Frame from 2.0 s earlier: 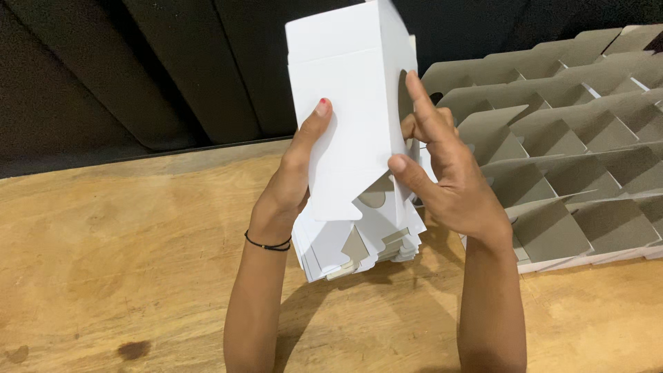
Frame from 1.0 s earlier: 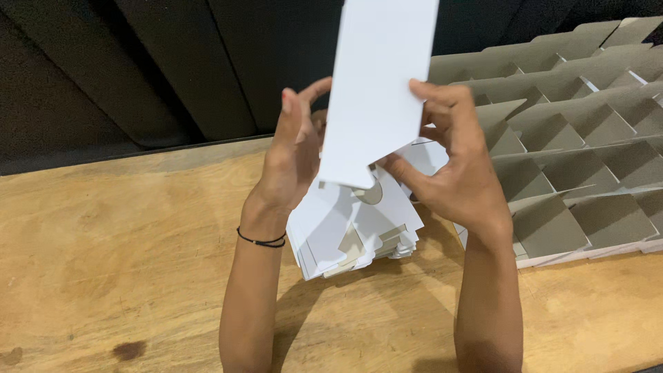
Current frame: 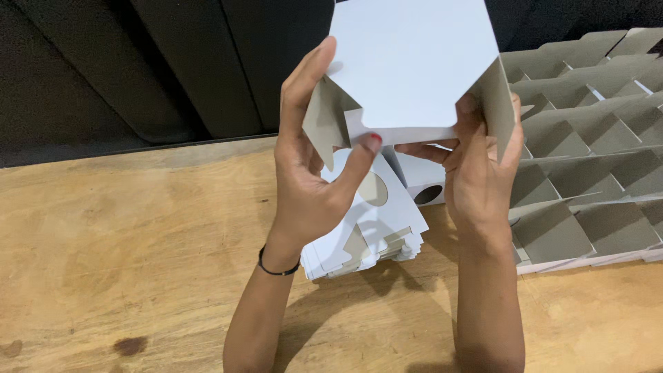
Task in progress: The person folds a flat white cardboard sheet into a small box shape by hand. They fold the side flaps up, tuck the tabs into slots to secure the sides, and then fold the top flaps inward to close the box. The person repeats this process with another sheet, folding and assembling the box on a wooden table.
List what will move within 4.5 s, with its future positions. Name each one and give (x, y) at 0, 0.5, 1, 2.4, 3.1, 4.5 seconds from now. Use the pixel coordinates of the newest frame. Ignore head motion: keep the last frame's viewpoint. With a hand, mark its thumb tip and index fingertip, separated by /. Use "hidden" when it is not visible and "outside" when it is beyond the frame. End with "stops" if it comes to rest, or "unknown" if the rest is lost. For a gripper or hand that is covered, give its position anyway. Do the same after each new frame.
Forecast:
white cardboard box with oval cutout: (412, 78) (369, 86) (372, 97) (405, 104) (412, 104) (414, 115)
left hand: (372, 136)/(327, 58) (338, 122)/(289, 55) (340, 127)/(300, 49) (386, 132)/(401, 132) (395, 142)/(409, 146) (393, 146)/(398, 147)
right hand: (466, 104)/(469, 92) (413, 142)/(485, 70) (388, 153)/(384, 143) (415, 140)/(403, 129) (419, 141)/(411, 139) (434, 139)/(432, 143)

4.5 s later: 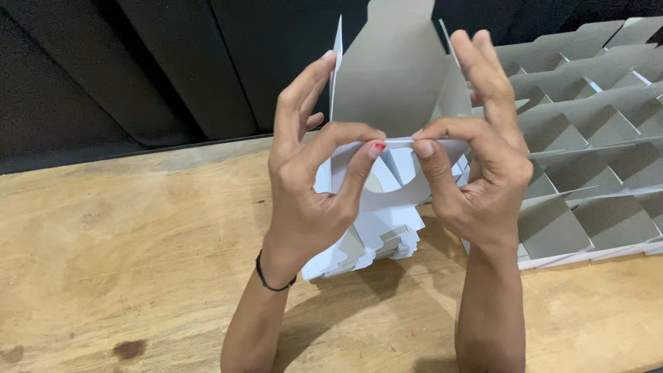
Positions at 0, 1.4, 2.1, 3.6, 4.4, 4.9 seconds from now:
white cardboard box with oval cutout: (399, 114) (399, 121) (404, 121) (378, 65) (351, 61) (362, 62)
left hand: (377, 146)/(384, 147) (341, 139)/(354, 144) (355, 145)/(357, 145) (294, 110)/(221, 87) (316, 138)/(344, 109) (330, 136)/(344, 145)
right hand: (419, 138)/(419, 142) (460, 135)/(457, 145) (475, 127)/(466, 144) (409, 157)/(464, 48) (387, 127)/(394, 91) (407, 164)/(433, 118)

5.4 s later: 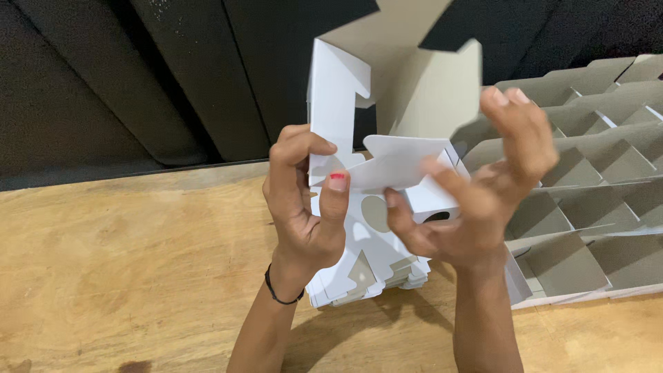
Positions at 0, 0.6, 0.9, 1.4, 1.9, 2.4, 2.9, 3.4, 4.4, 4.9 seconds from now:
white cardboard box with oval cutout: (385, 116) (354, 112) (367, 110) (368, 119) (395, 133) (395, 133) (396, 135) (400, 140) (387, 137) (398, 131)
left hand: (338, 176)/(330, 159) (333, 187)/(295, 160) (356, 192)/(339, 147) (357, 182)/(373, 162) (360, 197)/(375, 185) (369, 191)/(381, 188) (378, 191)/(384, 190) (363, 196)/(370, 183) (377, 179)/(375, 176) (362, 190)/(360, 191)
right hand: (399, 196)/(427, 165) (359, 188)/(371, 154) (377, 179)/(378, 154) (393, 180)/(391, 146) (401, 195)/(395, 188) (403, 189)/(395, 185) (409, 188)/(395, 184) (436, 182)/(426, 177) (438, 174)/(427, 166) (425, 188)/(425, 175)

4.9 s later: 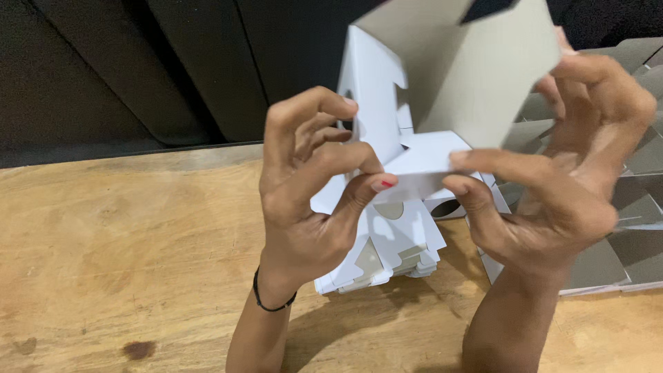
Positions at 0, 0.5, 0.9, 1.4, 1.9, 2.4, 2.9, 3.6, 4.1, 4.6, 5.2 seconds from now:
white cardboard box with oval cutout: (427, 109) (435, 109) (443, 109) (439, 98) (443, 104) (390, 113) (398, 111) (395, 122) (381, 129) (410, 181) (376, 170)
left hand: (385, 176)/(380, 177) (390, 189)/(390, 183) (397, 203)/(399, 196) (403, 205)/(401, 201) (418, 224)/(417, 238) (384, 167)/(300, 80) (354, 154)/(319, 86) (401, 191)/(327, 85) (372, 171)/(359, 90) (407, 177)/(396, 117) (378, 169)/(389, 133)
right hand: (454, 176)/(452, 161) (414, 186)/(426, 168) (416, 175)/(425, 184) (421, 219)/(554, 119) (458, 196)/(409, 160) (420, 218)/(551, 61) (406, 196)/(498, 68) (390, 217)/(419, 125) (491, 178)/(530, 82) (439, 157)/(446, 149) (415, 206)/(420, 193)

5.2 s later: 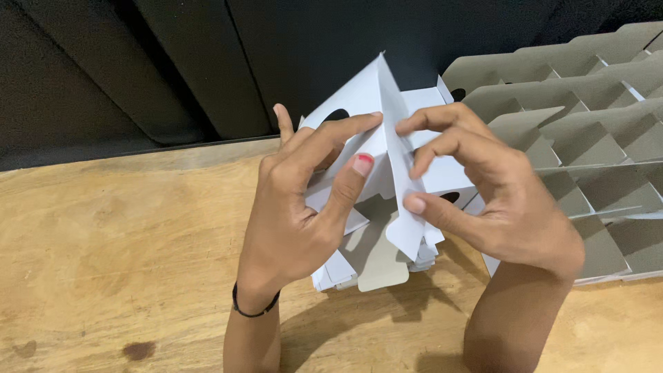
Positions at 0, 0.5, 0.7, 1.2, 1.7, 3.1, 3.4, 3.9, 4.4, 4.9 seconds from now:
white cardboard box with oval cutout: (368, 166) (365, 151) (360, 141) (371, 118) (372, 105) (383, 97) (398, 98) (411, 99) (388, 230) (399, 109)
left hand: (369, 165)/(380, 127) (415, 205)/(395, 129) (416, 191)/(394, 134) (401, 169)/(385, 116) (395, 167)/(375, 120) (360, 162)/(383, 165) (365, 159)/(394, 158) (367, 157)/(332, 108) (398, 196)/(398, 182) (166, 116)/(154, 69)
right hand: (409, 202)/(414, 188) (365, 210)/(372, 119) (375, 190)/(374, 124) (414, 164)/(404, 103) (406, 160)/(401, 135) (398, 167)/(415, 158) (417, 159)/(431, 164) (416, 183)/(416, 159) (425, 289)/(417, 205) (368, 180)/(486, 60)

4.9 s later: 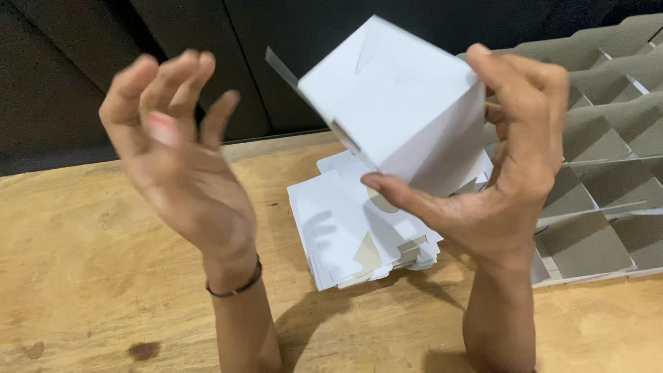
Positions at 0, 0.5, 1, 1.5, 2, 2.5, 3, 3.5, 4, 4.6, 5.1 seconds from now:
white cardboard box with oval cutout: (394, 109) (358, 116) (362, 130) (369, 135) (382, 139) (371, 134) (380, 137) (379, 137) (366, 138) (376, 120) (396, 129)
left hand: (159, 121)/(147, 74) (334, 182)/(204, 39) (374, 195)/(322, 112) (391, 230)/(366, 163) (402, 250)/(381, 175) (369, 227)/(359, 175) (367, 231)/(349, 176) (345, 237)/(319, 181) (332, 240)/(292, 180) (372, 246)/(270, 156) (307, 202)/(248, 207)
right hand: (364, 180)/(481, 58) (373, 202)/(411, 114) (399, 186)/(376, 162) (403, 205)/(391, 191) (400, 215)/(401, 217) (400, 220)/(395, 211) (412, 224)/(415, 218) (427, 243)/(410, 195) (431, 228)/(414, 197) (473, 204)/(529, 62) (438, 177)/(482, 54)

